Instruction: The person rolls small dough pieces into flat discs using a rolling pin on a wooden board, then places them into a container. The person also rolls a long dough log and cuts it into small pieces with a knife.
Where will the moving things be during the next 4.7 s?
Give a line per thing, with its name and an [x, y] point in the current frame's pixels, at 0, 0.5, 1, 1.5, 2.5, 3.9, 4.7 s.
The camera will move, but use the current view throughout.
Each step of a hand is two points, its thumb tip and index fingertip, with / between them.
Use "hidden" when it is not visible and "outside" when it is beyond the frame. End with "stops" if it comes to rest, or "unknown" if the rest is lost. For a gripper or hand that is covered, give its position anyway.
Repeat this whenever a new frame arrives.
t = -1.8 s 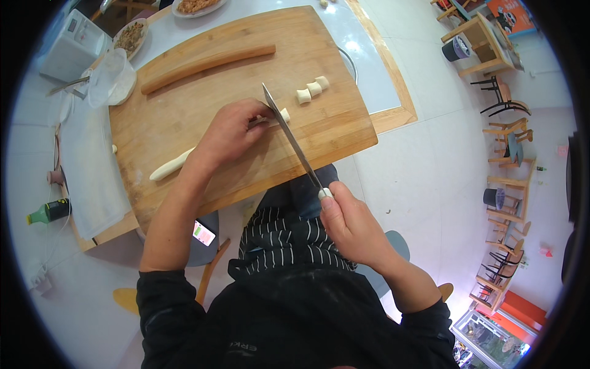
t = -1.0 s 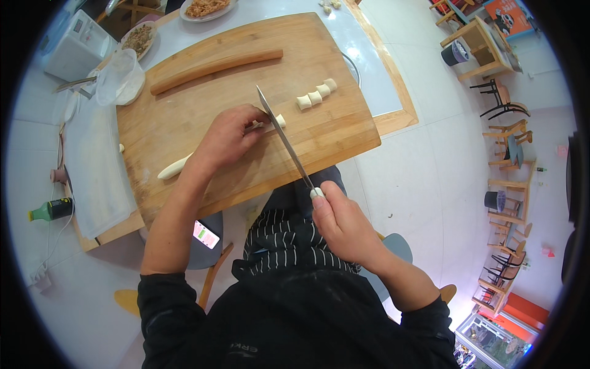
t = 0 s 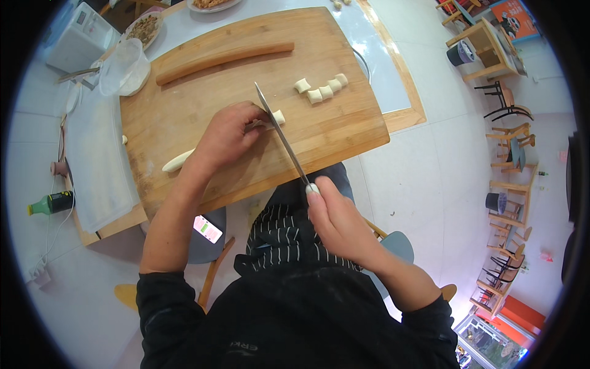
cleaver with white handle: [285, 141] [305, 110] [292, 129] [283, 107] [286, 105] [258, 152] [242, 148]
long dough log: [221, 139] [231, 134] [231, 133] [227, 134] [228, 133] [221, 138] [214, 142]
small dough piece: hidden hidden hidden hidden [273, 93] [285, 86] [285, 86]
left hand: [259, 131]/[264, 119] [282, 119]/[278, 102] [264, 122]/[266, 115] [262, 123]/[265, 113] [245, 131]/[246, 124] [235, 136]/[237, 128] [225, 142]/[228, 132]
right hand: [308, 193]/[313, 195] [331, 164]/[334, 170] [321, 184]/[325, 191] [310, 154]/[315, 160] [307, 161]/[311, 166] [287, 206]/[296, 206] [274, 206]/[283, 205]

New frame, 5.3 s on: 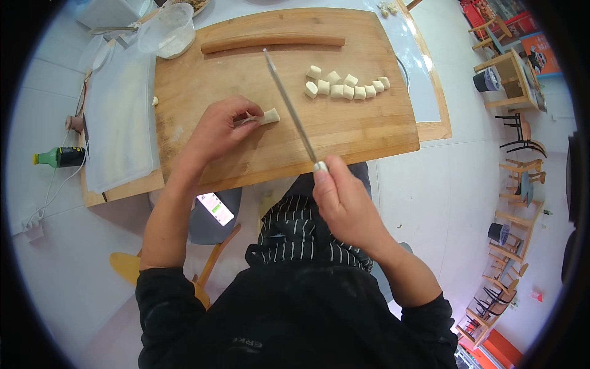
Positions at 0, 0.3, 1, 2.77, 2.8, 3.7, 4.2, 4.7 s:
cleaver with white handle: [294, 114] [276, 130] [307, 98] [335, 113] [333, 115] [320, 129] [305, 133] [300, 125]
long dough log: [245, 123] [245, 123] [255, 122] [244, 115] [244, 116] [271, 123] [271, 123] [265, 129]
left hand: [254, 124]/[257, 116] [254, 124]/[257, 116] [278, 119]/[270, 103] [257, 108]/[246, 87] [256, 117]/[248, 95] [274, 125]/[276, 118] [275, 127]/[278, 117] [268, 131]/[267, 122]
right hand: [318, 173]/[323, 178] [302, 189]/[308, 194] [331, 163]/[336, 169] [354, 181]/[357, 186] [354, 181]/[357, 187] [354, 187]/[360, 200] [338, 183]/[344, 188] [337, 182]/[341, 191]

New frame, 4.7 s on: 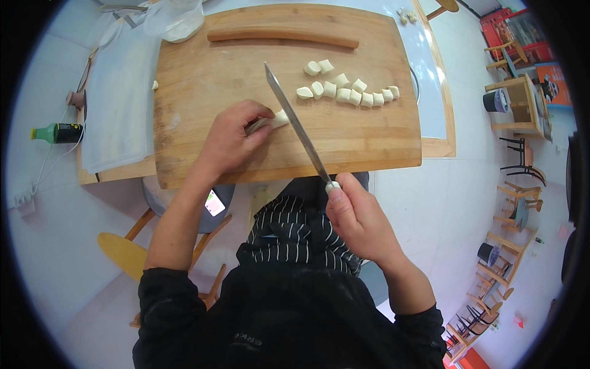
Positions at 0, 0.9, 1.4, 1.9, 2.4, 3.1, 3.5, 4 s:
cleaver with white handle: [299, 128] [292, 129] [276, 135] [270, 147] [254, 117] [365, 26] stops
long dough log: [264, 125] [258, 130] [256, 130] [249, 136] [251, 135] [229, 95] [218, 74] [223, 44]
small dough piece: [378, 99] [378, 99] [378, 99] [378, 99] [378, 99] [378, 99] [365, 101] hidden
small dough piece: [367, 100] [367, 100] [367, 100] [367, 100] [367, 100] [367, 100] [355, 98] hidden
small dough piece: [317, 89] [317, 89] [317, 89] [317, 89] [317, 89] [317, 89] [305, 89] hidden
small dough piece: hidden hidden hidden [264, 127] [269, 114] [267, 113] hidden hidden
left hand: [267, 128]/[267, 119] [257, 135]/[257, 125] [259, 136]/[261, 123] [251, 141]/[249, 132] [252, 139]/[249, 126] [230, 87]/[227, 83] [297, 120]/[295, 87] [223, 65]/[225, 47]
right hand: [331, 190]/[335, 199] [328, 188]/[333, 202] [307, 184]/[316, 189] [305, 203]/[315, 208] [291, 161]/[298, 172] [381, 48]/[389, 48] [355, 101]/[363, 88] [294, 43]/[292, 37]

